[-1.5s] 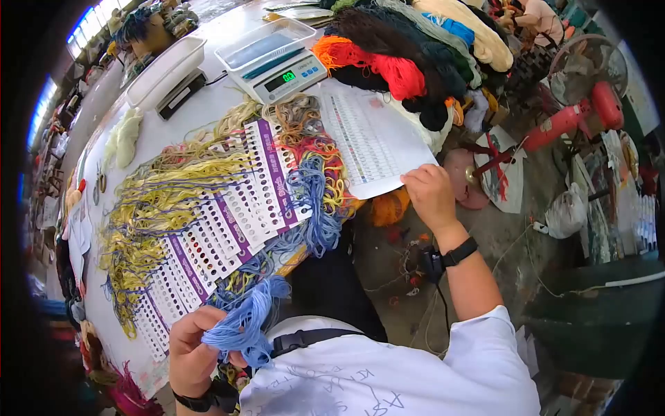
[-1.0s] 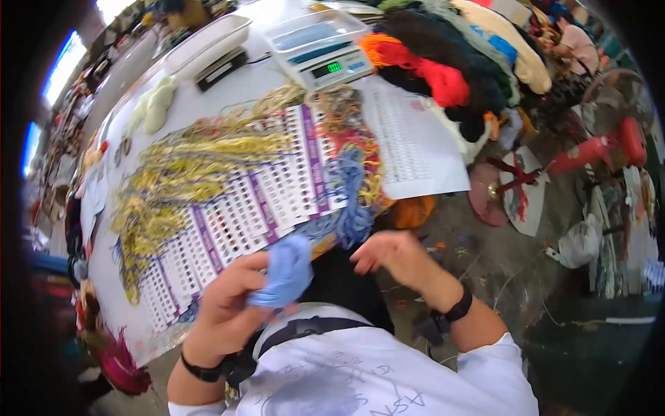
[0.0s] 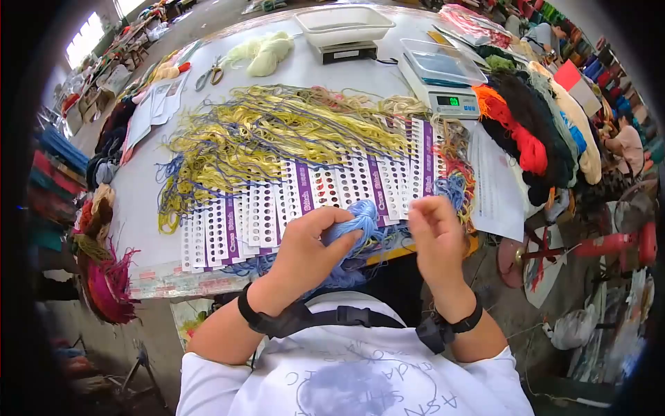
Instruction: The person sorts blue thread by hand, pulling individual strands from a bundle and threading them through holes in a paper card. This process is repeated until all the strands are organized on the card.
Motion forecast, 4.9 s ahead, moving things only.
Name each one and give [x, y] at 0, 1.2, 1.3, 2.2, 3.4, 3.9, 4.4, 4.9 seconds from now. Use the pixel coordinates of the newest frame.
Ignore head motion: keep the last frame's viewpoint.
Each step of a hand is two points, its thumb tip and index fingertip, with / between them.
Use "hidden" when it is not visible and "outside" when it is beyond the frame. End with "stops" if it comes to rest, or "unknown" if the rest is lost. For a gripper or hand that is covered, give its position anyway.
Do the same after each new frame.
light blue thread bundle: [359, 223] [324, 177] [328, 172] [270, 152] [327, 176] [329, 159] [315, 168] [322, 175]
left hand: [355, 237]/[350, 222] [309, 181]/[310, 171] [317, 181]/[315, 168] [241, 154]/[247, 147] [301, 179]/[307, 152] [312, 177]/[320, 152] [280, 164]/[297, 145] [312, 173]/[313, 183]
right hand: [408, 214]/[413, 208] [373, 158]/[372, 163] [343, 170]/[349, 169] [449, 220]/[447, 212] [349, 182]/[347, 180] [341, 164]/[337, 173] [344, 171]/[326, 180] [346, 169]/[337, 186]

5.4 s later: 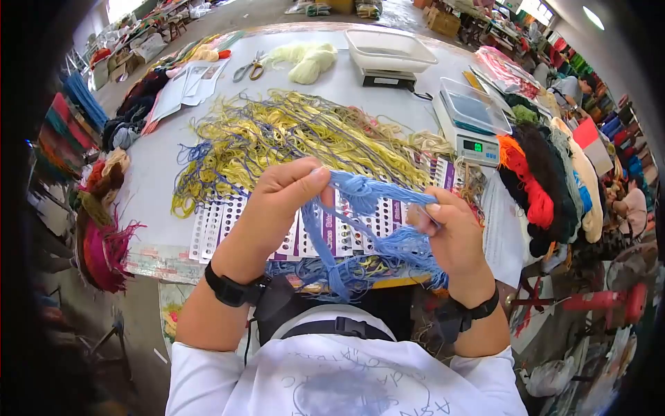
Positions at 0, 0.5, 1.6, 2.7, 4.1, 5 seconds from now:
light blue thread bundle: [362, 192] [353, 209] [363, 196] [336, 188] [61, 238] [171, 254]
left hand: [326, 171]/[324, 205] [324, 173]/[324, 213] [306, 193]/[316, 225] [317, 186]/[319, 193] unknown
right hand: [437, 206]/[423, 221] [410, 218]/[392, 237] [436, 177]/[432, 204] [386, 179]/[373, 172] [193, 233]/[182, 233] [176, 247]/[180, 249]

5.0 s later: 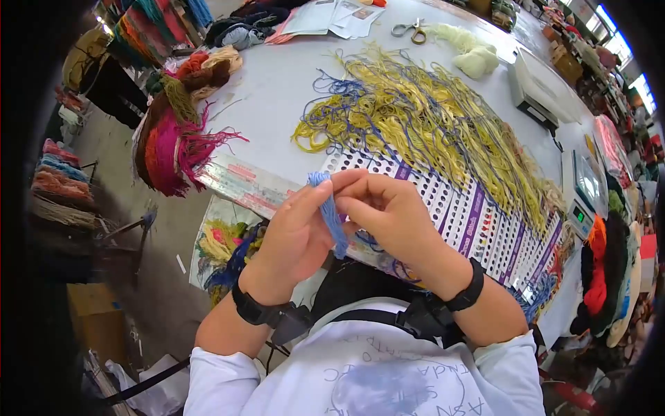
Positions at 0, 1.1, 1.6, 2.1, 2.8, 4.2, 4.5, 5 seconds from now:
light blue thread bundle: [328, 208] [330, 203] [201, 209] [291, 144] [282, 146] [199, 127] [297, 134] [315, 156]
light blue thread strand: hidden [348, 191] [567, 242] [433, 127] [371, 142] [271, 109] [265, 83] [265, 83]
left hand: [326, 182]/[358, 175] [323, 177]/[351, 172] [131, 186]/[132, 189] [322, 131]/[336, 141] [333, 153]/[333, 156] [209, 63]/[210, 63] [316, 93]/[341, 104] [332, 114]/[363, 129]
right hand: [341, 202]/[341, 205] [362, 213]/[361, 212] [616, 223]/[615, 226] [385, 138]/[380, 143] [343, 158]/[345, 160] [365, 157]/[361, 146] [339, 131]/[337, 130] [353, 141]/[342, 144]

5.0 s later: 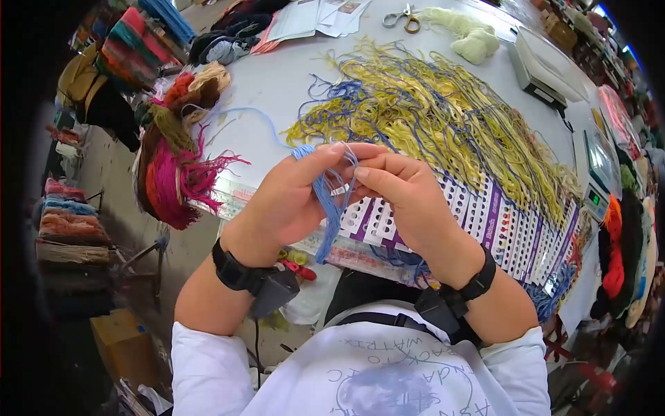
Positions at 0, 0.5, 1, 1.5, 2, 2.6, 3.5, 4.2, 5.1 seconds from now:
light blue thread bundle: [322, 192] [320, 204] [315, 204] [304, 199] [211, 213] [301, 169] [329, 162] [258, 164] [233, 202]
light blue thread strand: [351, 172] [355, 177] [352, 177] [370, 188] [407, 177] [436, 169] [431, 165] [318, 153] [267, 98]
left hand: [335, 144]/[371, 152] [336, 151]/[367, 163] [337, 164]/[362, 170] [319, 144]/[343, 158] [134, 160]/[135, 153] [356, 177]/[358, 179] [368, 174]/[372, 177] [300, 97]/[301, 87] [193, 138]/[196, 138]
right hand: [362, 171]/[350, 175] [363, 183]/[351, 184] [359, 186]/[346, 189] [385, 179]/[375, 180] [635, 210]/[633, 202] [366, 173]/[367, 173] [376, 172]/[378, 164] [376, 171]/[380, 160] [635, 231]/[635, 233]

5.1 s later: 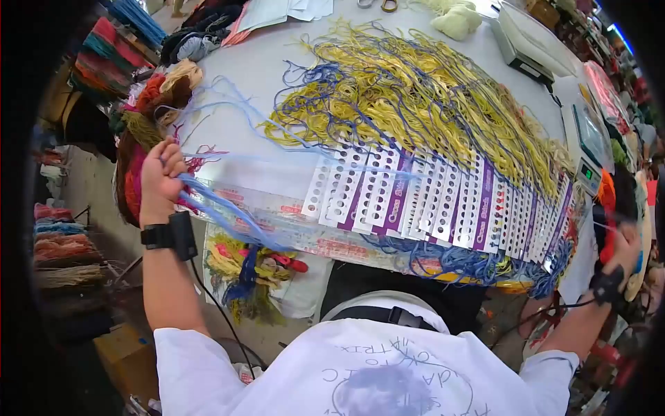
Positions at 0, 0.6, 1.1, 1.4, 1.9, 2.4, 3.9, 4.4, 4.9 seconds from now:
light blue thread bundle: [213, 203] [147, 190] [290, 154] [316, 144] [309, 160] [324, 135] [308, 141] [303, 130] [307, 139]
light blue thread strand: [364, 168] [407, 161] [433, 158] [431, 161] [369, 150] [373, 149] [369, 144] stops
left hand: [166, 140]/[168, 140] [108, 138]/[105, 145] [350, 158]/[355, 156] [358, 155]/[357, 161] [319, 120]/[321, 132] [365, 156]/[359, 149] [343, 159]/[339, 155] [335, 139]/[330, 141] [339, 155]/[334, 155]
right hand: [631, 206]/[632, 208] [638, 185]/[636, 176] [366, 159]/[371, 158] [367, 167]/[368, 166] [389, 166]/[393, 165] [381, 153]/[384, 150] [393, 135]/[389, 142] stops

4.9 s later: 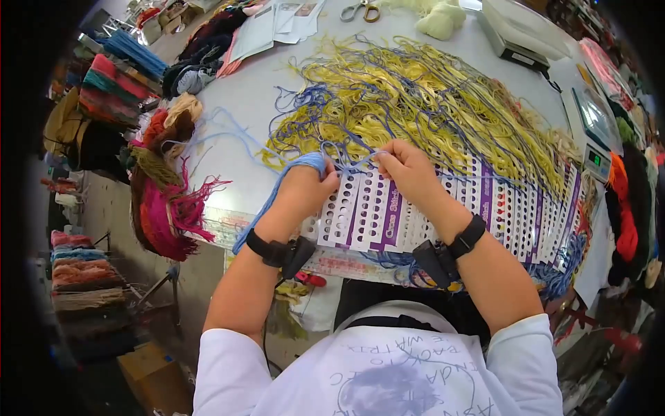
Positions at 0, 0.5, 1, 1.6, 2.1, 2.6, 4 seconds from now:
light blue thread bundle: [299, 164] [293, 158] [289, 162] [284, 165] [290, 146] [274, 153] [260, 134]
light blue thread strand: [356, 164] [355, 167] [348, 166] [352, 164] [346, 165] [330, 168] [313, 167]
left hand: [332, 176]/[328, 176] [325, 163]/[321, 160] [318, 165]/[315, 152] [328, 155]/[322, 137] [319, 151]/[312, 131] [296, 156]/[296, 139] [260, 76]/[279, 67]
right hand: [379, 156]/[378, 160] [377, 160]/[379, 163] [375, 163]/[378, 163] [374, 164]/[377, 164] [375, 167]/[377, 165] [373, 175]/[373, 167] [367, 173]/[366, 166]

